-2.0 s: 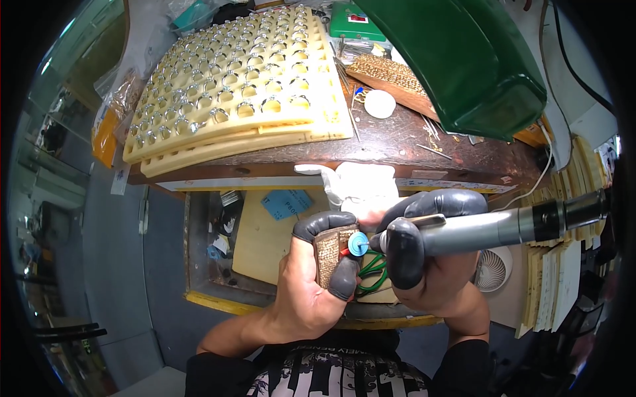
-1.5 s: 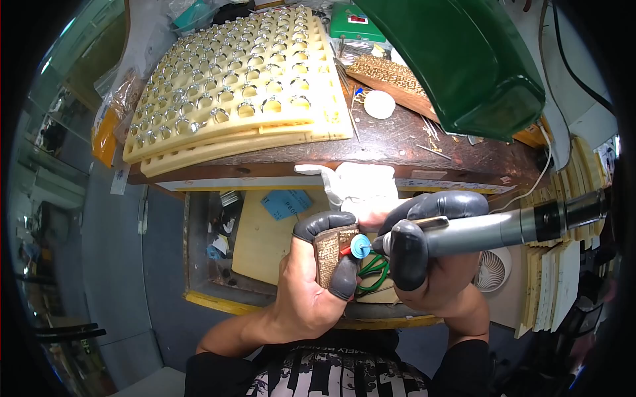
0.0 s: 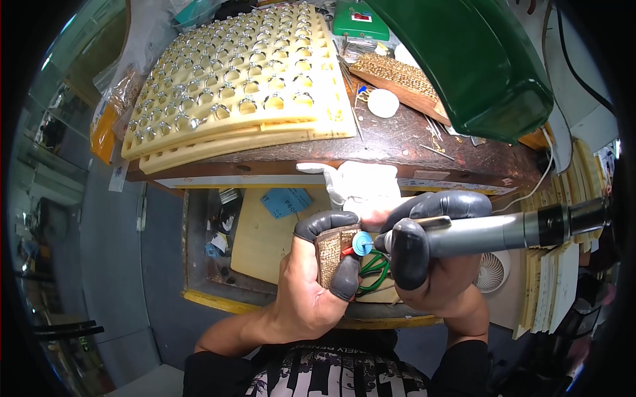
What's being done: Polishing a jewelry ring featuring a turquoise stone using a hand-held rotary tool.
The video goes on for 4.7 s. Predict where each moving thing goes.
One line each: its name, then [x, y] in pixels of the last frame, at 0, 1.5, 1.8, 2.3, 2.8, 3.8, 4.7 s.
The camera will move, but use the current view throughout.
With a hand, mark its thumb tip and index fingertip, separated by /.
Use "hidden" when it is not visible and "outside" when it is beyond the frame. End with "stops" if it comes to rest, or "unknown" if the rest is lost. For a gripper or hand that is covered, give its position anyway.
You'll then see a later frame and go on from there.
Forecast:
right hand: [376, 244]/[378, 227] [387, 234]/[386, 228] [387, 236]/[385, 225] [389, 235]/[388, 224] [372, 250]/[377, 229] [380, 239]/[385, 229] [370, 246]/[374, 227]

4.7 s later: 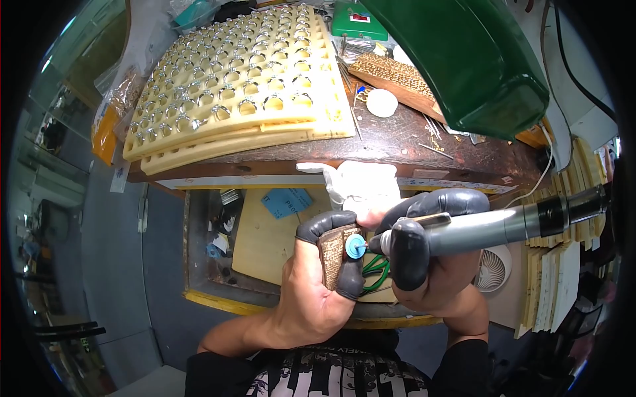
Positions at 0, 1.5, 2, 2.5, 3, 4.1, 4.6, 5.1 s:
right hand: [369, 245]/[373, 227] [371, 245]/[370, 222] [372, 247]/[372, 224] [372, 246]/[372, 221] [374, 241]/[374, 220] [386, 229]/[389, 229] [370, 243]/[376, 224] [390, 230]/[393, 229]

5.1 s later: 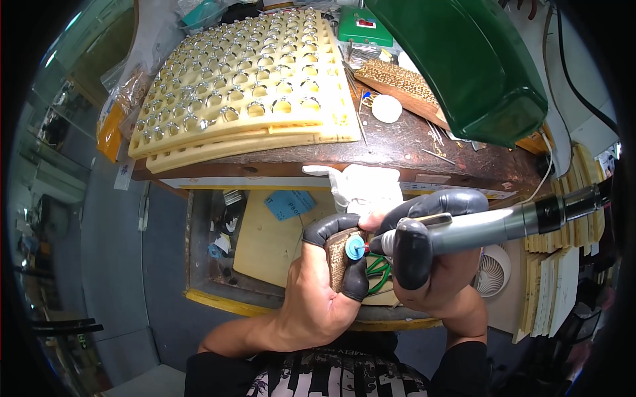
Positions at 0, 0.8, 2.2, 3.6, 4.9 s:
right hand: [394, 232]/[397, 232] [391, 235]/[396, 233] [378, 248]/[384, 230] [379, 244]/[387, 229] [381, 246]/[384, 222]

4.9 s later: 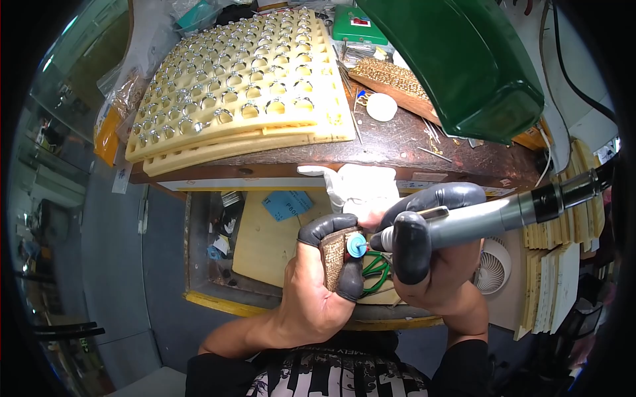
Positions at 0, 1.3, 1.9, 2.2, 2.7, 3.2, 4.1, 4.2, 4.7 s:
silver rotary tool with blue polishing disc: [491, 218] [505, 228] [505, 238] [504, 241] [499, 249] [465, 245] [466, 251] stops
wooden block with rows of small gold pieces: [335, 258] [328, 276] [322, 269] [322, 270] [323, 270] [321, 272] [329, 272] stops
left hand: [354, 264]/[341, 223] [286, 225]/[350, 234] [266, 212]/[340, 224] [265, 215]/[340, 222] [268, 210]/[342, 220] [280, 222]/[338, 205] [295, 232]/[341, 213] [295, 232]/[342, 214] [303, 238]/[338, 215]
right hand: [375, 245]/[378, 221] [444, 236]/[450, 201] [481, 235]/[458, 213] [477, 237]/[456, 217] [463, 253]/[447, 222] [365, 257]/[359, 243] [358, 273]/[351, 249] [356, 275]/[350, 251] [355, 278]/[350, 251]

